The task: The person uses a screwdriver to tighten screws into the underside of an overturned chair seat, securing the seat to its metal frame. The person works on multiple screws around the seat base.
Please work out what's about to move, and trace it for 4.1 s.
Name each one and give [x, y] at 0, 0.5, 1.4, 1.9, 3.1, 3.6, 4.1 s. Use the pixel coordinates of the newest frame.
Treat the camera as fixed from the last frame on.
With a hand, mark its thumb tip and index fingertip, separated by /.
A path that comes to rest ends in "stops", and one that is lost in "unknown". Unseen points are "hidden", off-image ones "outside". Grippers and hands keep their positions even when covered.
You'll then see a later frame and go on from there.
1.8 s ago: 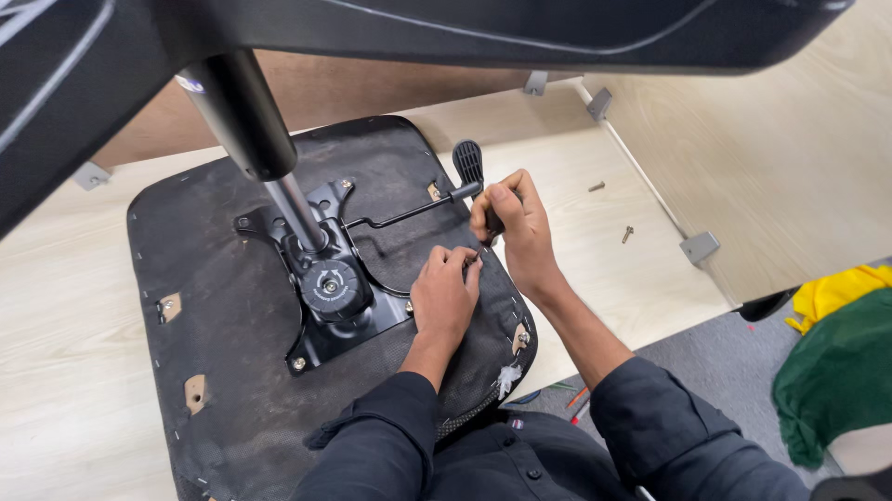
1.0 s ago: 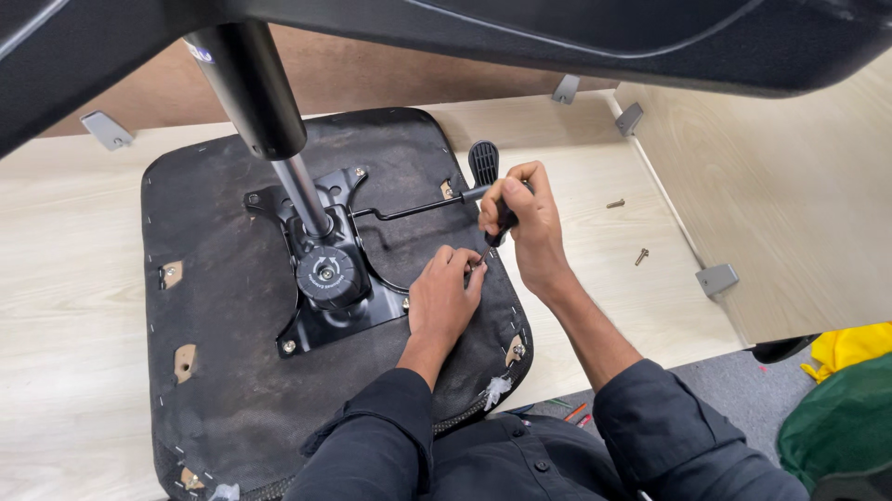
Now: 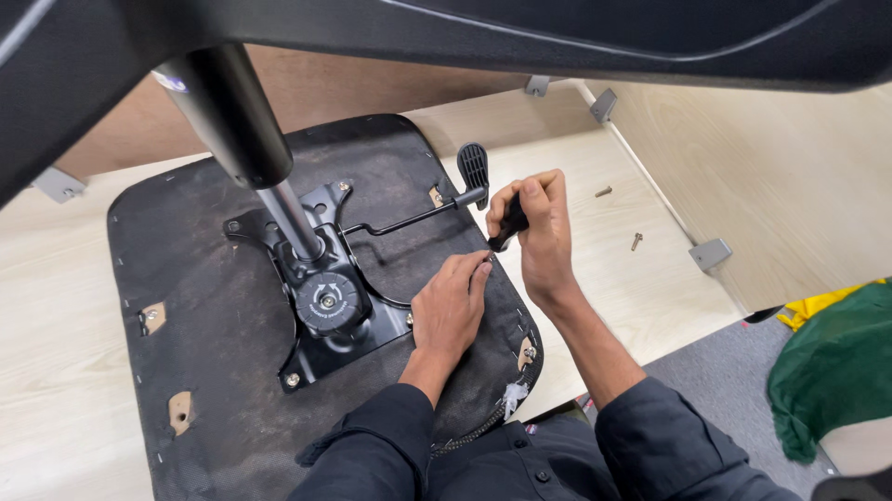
right hand: [532, 181]/[522, 195] [539, 177]/[527, 191] [549, 193]/[529, 188] [546, 190]/[528, 190] [530, 189]/[524, 194] [546, 186]/[514, 204] [545, 185]/[511, 195]

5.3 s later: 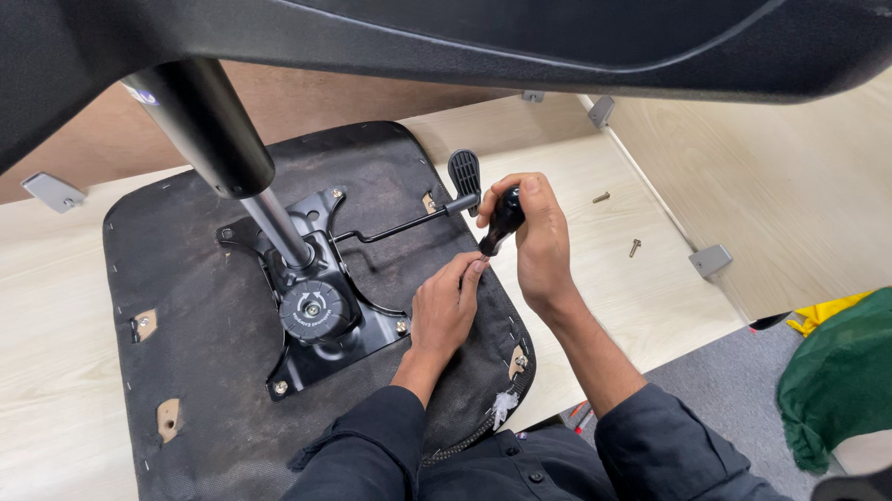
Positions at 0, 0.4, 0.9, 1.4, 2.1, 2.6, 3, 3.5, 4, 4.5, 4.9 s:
right hand: [535, 181]/[498, 196] [521, 180]/[509, 194] [525, 178]/[497, 189] [530, 173]/[494, 188] [516, 182]/[495, 188] [531, 175]/[494, 189] [512, 174]/[509, 182] [512, 175]/[492, 180] [517, 174]/[484, 191] [515, 178]/[489, 191] [517, 183]/[496, 188]

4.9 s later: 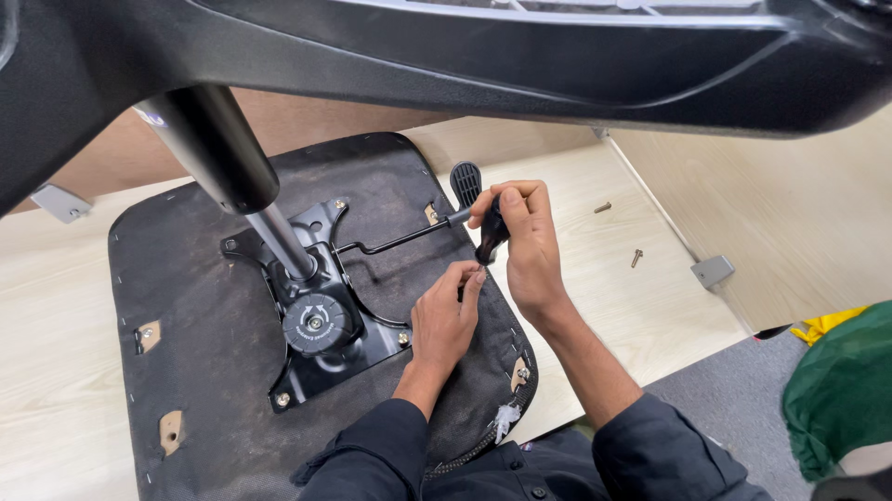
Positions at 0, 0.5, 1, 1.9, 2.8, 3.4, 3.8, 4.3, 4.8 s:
right hand: [515, 193]/[495, 198] [511, 189]/[499, 197] [506, 192]/[496, 202] [518, 193]/[492, 204] [523, 197]/[507, 200] [510, 195]/[500, 204] [533, 189]/[492, 200] [531, 188]/[493, 200] [522, 191]/[489, 197]

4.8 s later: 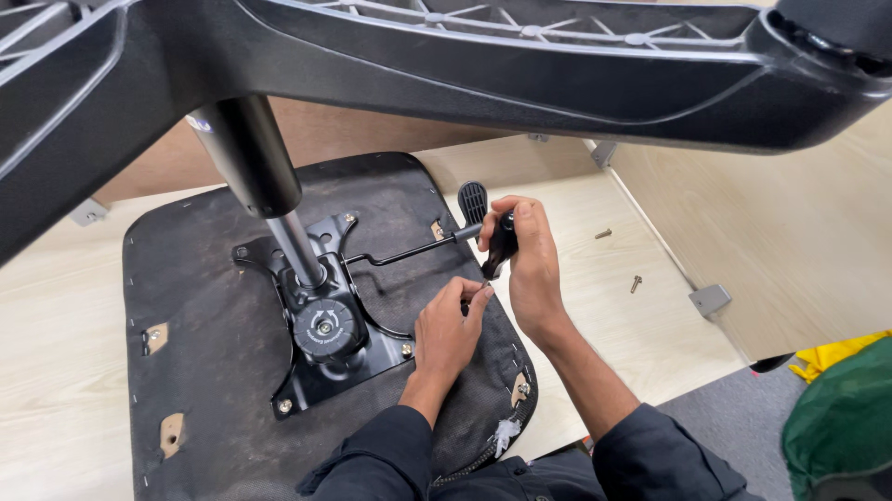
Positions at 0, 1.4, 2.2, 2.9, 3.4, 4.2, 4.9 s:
black-handled screwdriver: [500, 246] [500, 247] [495, 246] [497, 245] [493, 253] [497, 255] [486, 258]
left hand: [492, 284]/[481, 287] [493, 283]/[481, 288] [490, 283]/[484, 280] [491, 283]/[478, 278] [485, 304]/[471, 294] [462, 303]/[451, 304] [476, 302]/[469, 301]
right hand: [527, 205]/[495, 211] [524, 207]/[501, 212] [523, 202]/[484, 220] [527, 208]/[509, 204] [523, 216]/[485, 226] [534, 205]/[492, 225] [508, 206]/[473, 233]

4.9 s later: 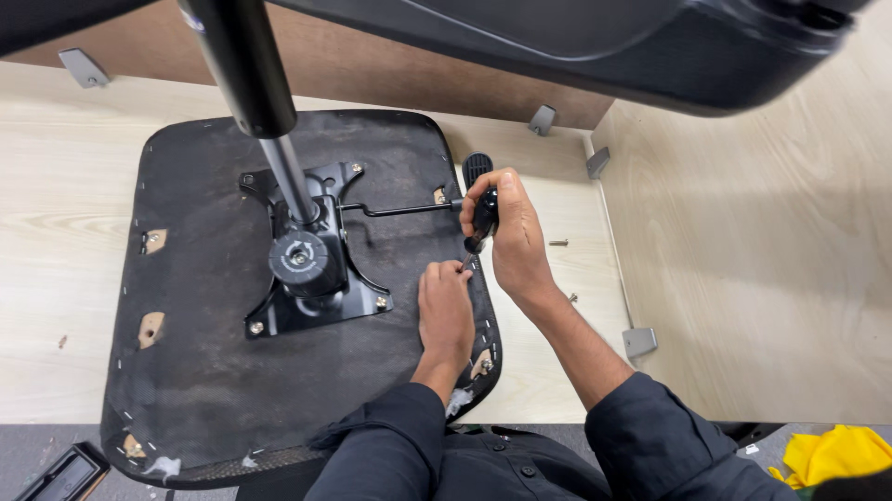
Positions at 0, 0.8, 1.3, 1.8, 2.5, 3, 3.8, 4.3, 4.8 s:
black-handled screwdriver: [482, 223] [493, 218] [490, 224] [496, 218] [493, 221] [500, 219] [492, 217] stops
left hand: [467, 271]/[461, 269] [473, 269]/[472, 259] [472, 265]/[474, 260] [473, 268]/[478, 256] [475, 266]/[479, 261] [476, 267]/[479, 261] [476, 266]/[478, 252] stops
right hand: [512, 177]/[475, 197] [525, 172]/[504, 188] [518, 180]/[514, 192] [529, 175]/[515, 180] [524, 175]/[521, 182] [542, 177]/[520, 181] [527, 179]/[501, 181] stops

